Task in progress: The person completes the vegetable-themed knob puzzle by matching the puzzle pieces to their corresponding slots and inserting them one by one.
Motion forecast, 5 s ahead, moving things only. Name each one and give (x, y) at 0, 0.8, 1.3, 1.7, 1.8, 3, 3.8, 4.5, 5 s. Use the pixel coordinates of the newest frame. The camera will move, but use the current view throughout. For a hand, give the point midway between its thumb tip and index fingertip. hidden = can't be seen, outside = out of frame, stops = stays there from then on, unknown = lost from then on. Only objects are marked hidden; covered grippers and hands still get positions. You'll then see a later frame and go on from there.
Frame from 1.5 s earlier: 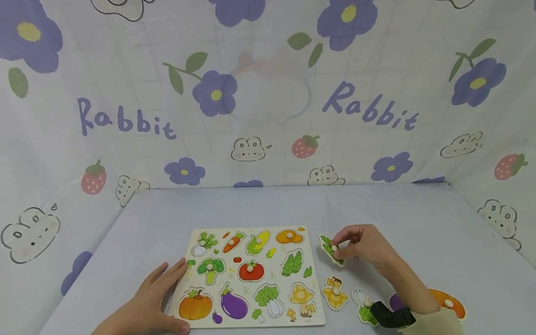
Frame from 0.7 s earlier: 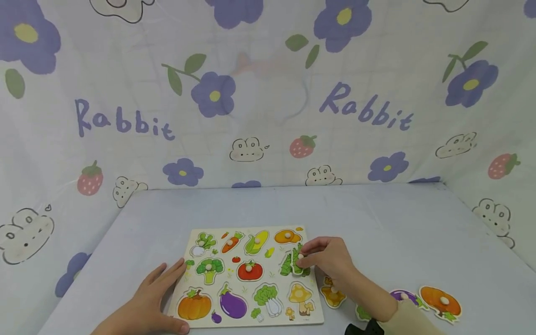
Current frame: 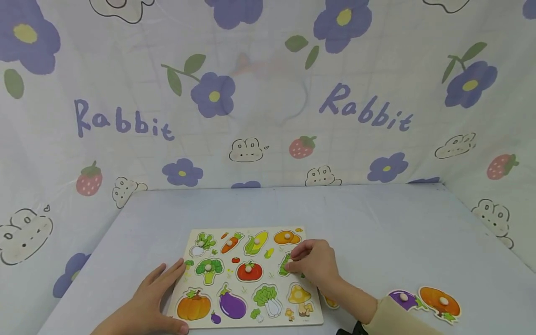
right hand: (291, 252) (291, 253) (291, 252) (291, 253) (291, 253) (292, 253) (421, 277) (429, 285) (430, 276)

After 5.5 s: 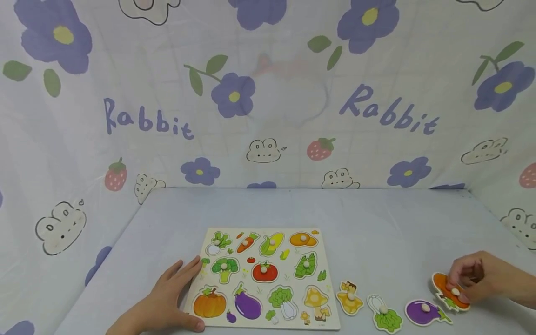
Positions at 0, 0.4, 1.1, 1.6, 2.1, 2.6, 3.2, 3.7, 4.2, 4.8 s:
orange pumpkin puzzle piece: (451, 291) (416, 269) (316, 264) (262, 278) (230, 294) (217, 302) (208, 304) stops
right hand: (441, 277) (412, 259) (319, 252) (269, 265) (241, 282) (228, 286) (219, 288) stops

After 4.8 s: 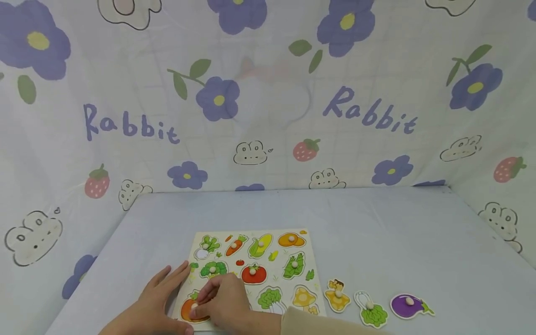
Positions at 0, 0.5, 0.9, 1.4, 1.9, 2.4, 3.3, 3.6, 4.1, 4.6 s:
purple eggplant puzzle piece: (408, 306) (408, 306) (408, 306) (408, 306) (408, 306) (408, 306) (408, 306) (408, 306) (397, 282) (356, 246)
right hand: (207, 294) (206, 294) (206, 294) (206, 294) (207, 292) (296, 265) (400, 288) (400, 288) (393, 269) (354, 240)

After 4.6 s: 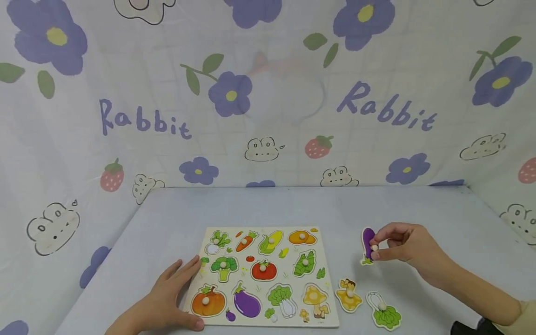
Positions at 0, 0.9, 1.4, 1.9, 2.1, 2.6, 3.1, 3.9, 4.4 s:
purple eggplant puzzle piece: (369, 246) (293, 257) (275, 269) (253, 295) (251, 296) (251, 296) (251, 297) (246, 299) (246, 299)
right hand: (367, 240) (296, 250) (278, 260) (260, 283) (260, 281) (257, 282) (259, 283) (252, 285) (252, 285)

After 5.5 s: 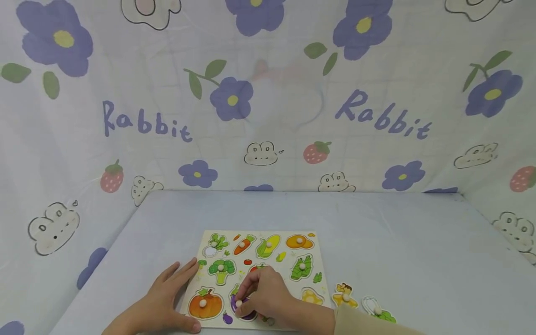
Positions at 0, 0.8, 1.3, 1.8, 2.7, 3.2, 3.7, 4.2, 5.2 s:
green and white cabbage puzzle piece: (378, 311) (378, 311) (378, 311) (378, 311) (378, 311) (378, 316) (375, 311) (366, 297) (316, 278)
right hand: (245, 293) (245, 292) (288, 273) (346, 264) (364, 289) (369, 298) (368, 293) (363, 280) (320, 265)

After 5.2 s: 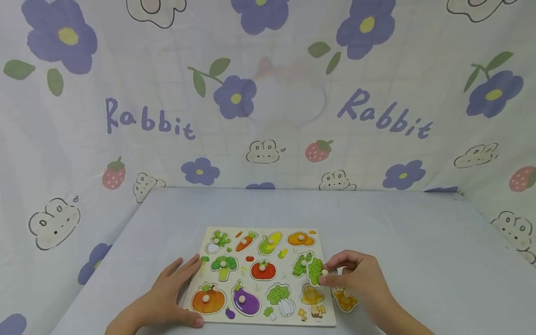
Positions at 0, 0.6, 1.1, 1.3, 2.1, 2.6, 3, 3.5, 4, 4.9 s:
green and white cabbage puzzle piece: (319, 273) (288, 292) (283, 298) stops
right hand: (321, 262) (293, 279) (287, 283) (287, 284) (287, 284) (283, 286) stops

